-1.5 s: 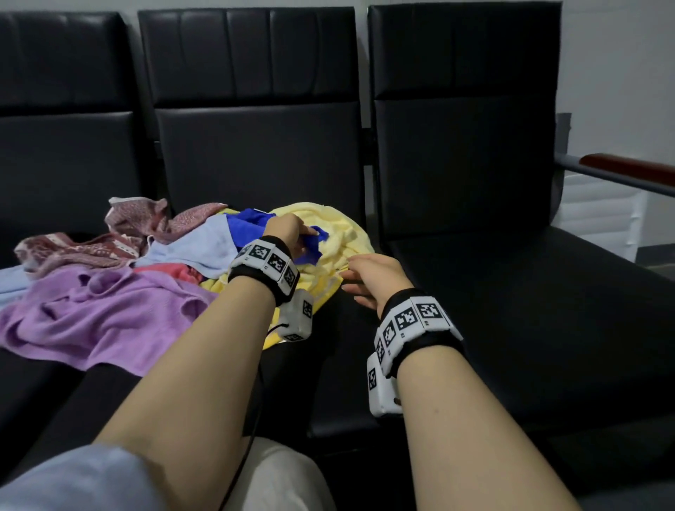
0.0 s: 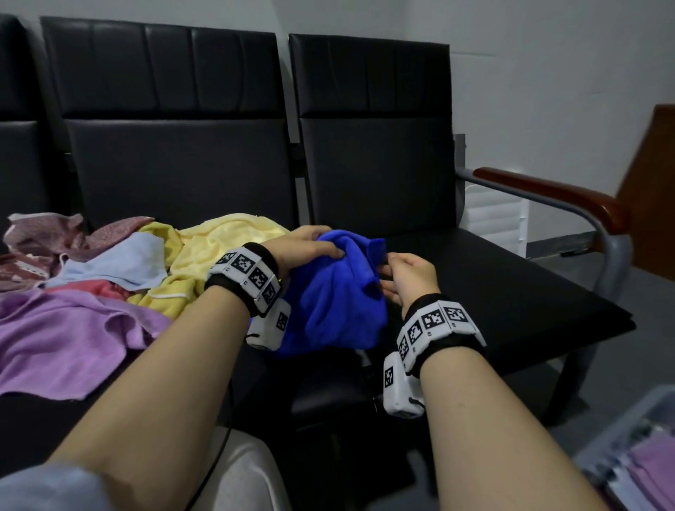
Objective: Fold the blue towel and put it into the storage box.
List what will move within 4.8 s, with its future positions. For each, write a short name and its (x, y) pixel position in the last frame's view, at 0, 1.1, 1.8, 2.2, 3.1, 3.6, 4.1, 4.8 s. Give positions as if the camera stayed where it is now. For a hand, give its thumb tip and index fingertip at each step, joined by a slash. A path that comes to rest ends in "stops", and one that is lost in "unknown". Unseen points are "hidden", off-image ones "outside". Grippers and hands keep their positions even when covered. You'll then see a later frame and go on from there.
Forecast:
blue towel: (335, 292) (346, 251) (378, 301) (390, 300) (403, 299) (410, 302) (402, 282) (420, 311)
left hand: (342, 253)/(346, 248) (299, 189)/(326, 198) (332, 237)/(332, 245) (344, 237)/(337, 250) (322, 233)/(311, 240) (328, 238)/(329, 231) (312, 203)/(313, 204) (338, 224)/(341, 231)
right hand: (389, 257)/(378, 259) (351, 286)/(356, 298) (446, 263)/(436, 273) (477, 263)/(465, 270) (514, 270)/(512, 276) (512, 277)/(512, 267) (514, 262)/(520, 261) (544, 277)/(540, 281)

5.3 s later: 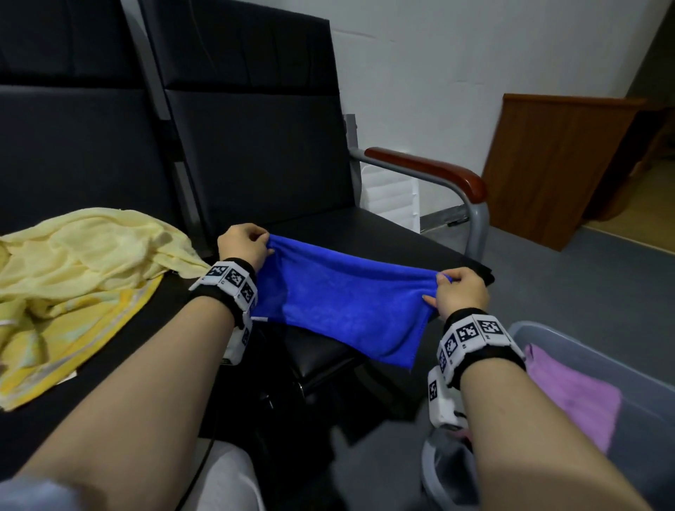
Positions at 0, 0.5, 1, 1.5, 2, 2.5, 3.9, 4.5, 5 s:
blue towel: (346, 298) (354, 309) (354, 312) (359, 310) (360, 310) (354, 299) (308, 309) (330, 307) (330, 308)
left hand: (264, 233)/(269, 232) (295, 252)/(300, 257) (300, 285)/(300, 292) (311, 273)/(316, 283) (308, 284)/(306, 286) (315, 288)/(306, 293) (305, 281)/(290, 288) (293, 286)/(282, 281) (280, 281)/(277, 283)
right hand: (443, 276)/(440, 276) (430, 308)/(445, 301) (402, 320)/(415, 324) (417, 312)/(452, 313) (402, 324)/(420, 326) (421, 291)/(427, 294) (318, 283)/(312, 284) (372, 295)/(365, 299) (360, 304)/(384, 303)

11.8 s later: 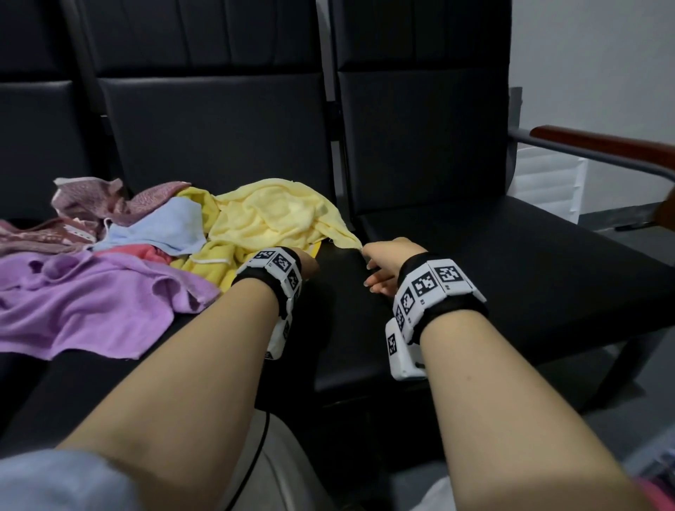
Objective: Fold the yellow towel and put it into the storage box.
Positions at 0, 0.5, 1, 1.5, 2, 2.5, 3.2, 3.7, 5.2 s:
yellow towel with white stripes: hidden hidden (248, 269) (333, 264) (359, 245) (345, 253) (366, 217) (367, 258) (379, 264)
right hand: (367, 258)/(368, 268) (364, 260)/(366, 272) (362, 274)/(369, 277) (361, 258)/(351, 251) (427, 209)/(416, 207) (383, 228)/(376, 250) (382, 234)/(377, 242) (463, 227)/(467, 233) (528, 257)/(521, 229)

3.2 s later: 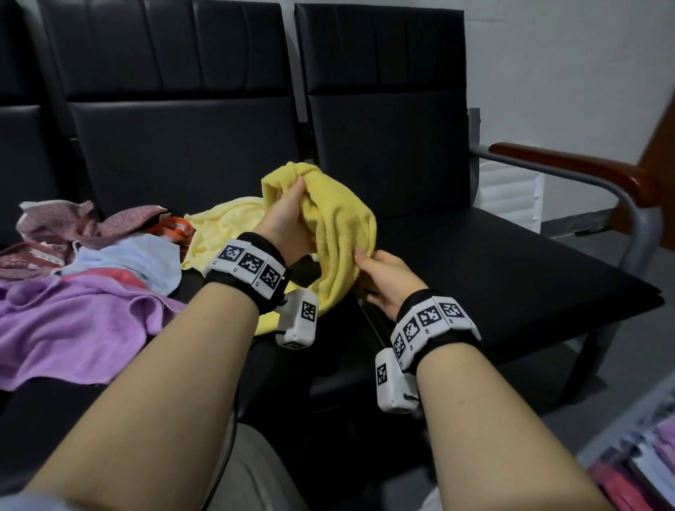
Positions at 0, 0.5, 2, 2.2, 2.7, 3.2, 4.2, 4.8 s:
yellow towel with white stripes: (335, 232) (338, 271) (349, 276) (354, 277) (365, 223) (370, 185) (349, 193) (357, 258)
left hand: (304, 179)/(325, 195) (311, 208)/(304, 218) (267, 202)/(280, 191) (273, 194)/(288, 184) (276, 117)/(273, 97) (255, 41)/(254, 34) outside (280, 167)/(277, 174)
right hand: (351, 248)/(347, 255) (425, 239)/(431, 244) (484, 264)/(477, 238) (499, 250)/(482, 241) (501, 148)/(502, 145) (562, 51)/(553, 37) (570, 19)/(568, 38) (467, 186)/(465, 194)

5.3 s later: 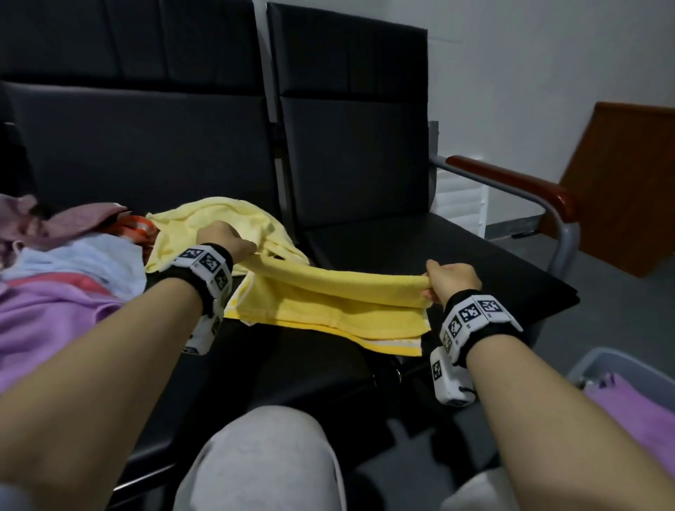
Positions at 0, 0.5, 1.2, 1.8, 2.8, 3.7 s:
yellow towel with white stripes: (332, 300) (347, 306) (350, 306) (372, 314) (303, 300) (313, 307)
left hand: (253, 247)/(243, 256) (289, 265)/(287, 278) (340, 296)/(343, 312) (377, 261)/(381, 295) (268, 282)/(248, 280) (292, 294)/(261, 289)
right hand: (430, 262)/(423, 277) (423, 295)/(424, 307) (406, 301)/(415, 306) (398, 272)/(394, 271) (353, 283)/(352, 283) (335, 313)/(355, 307)

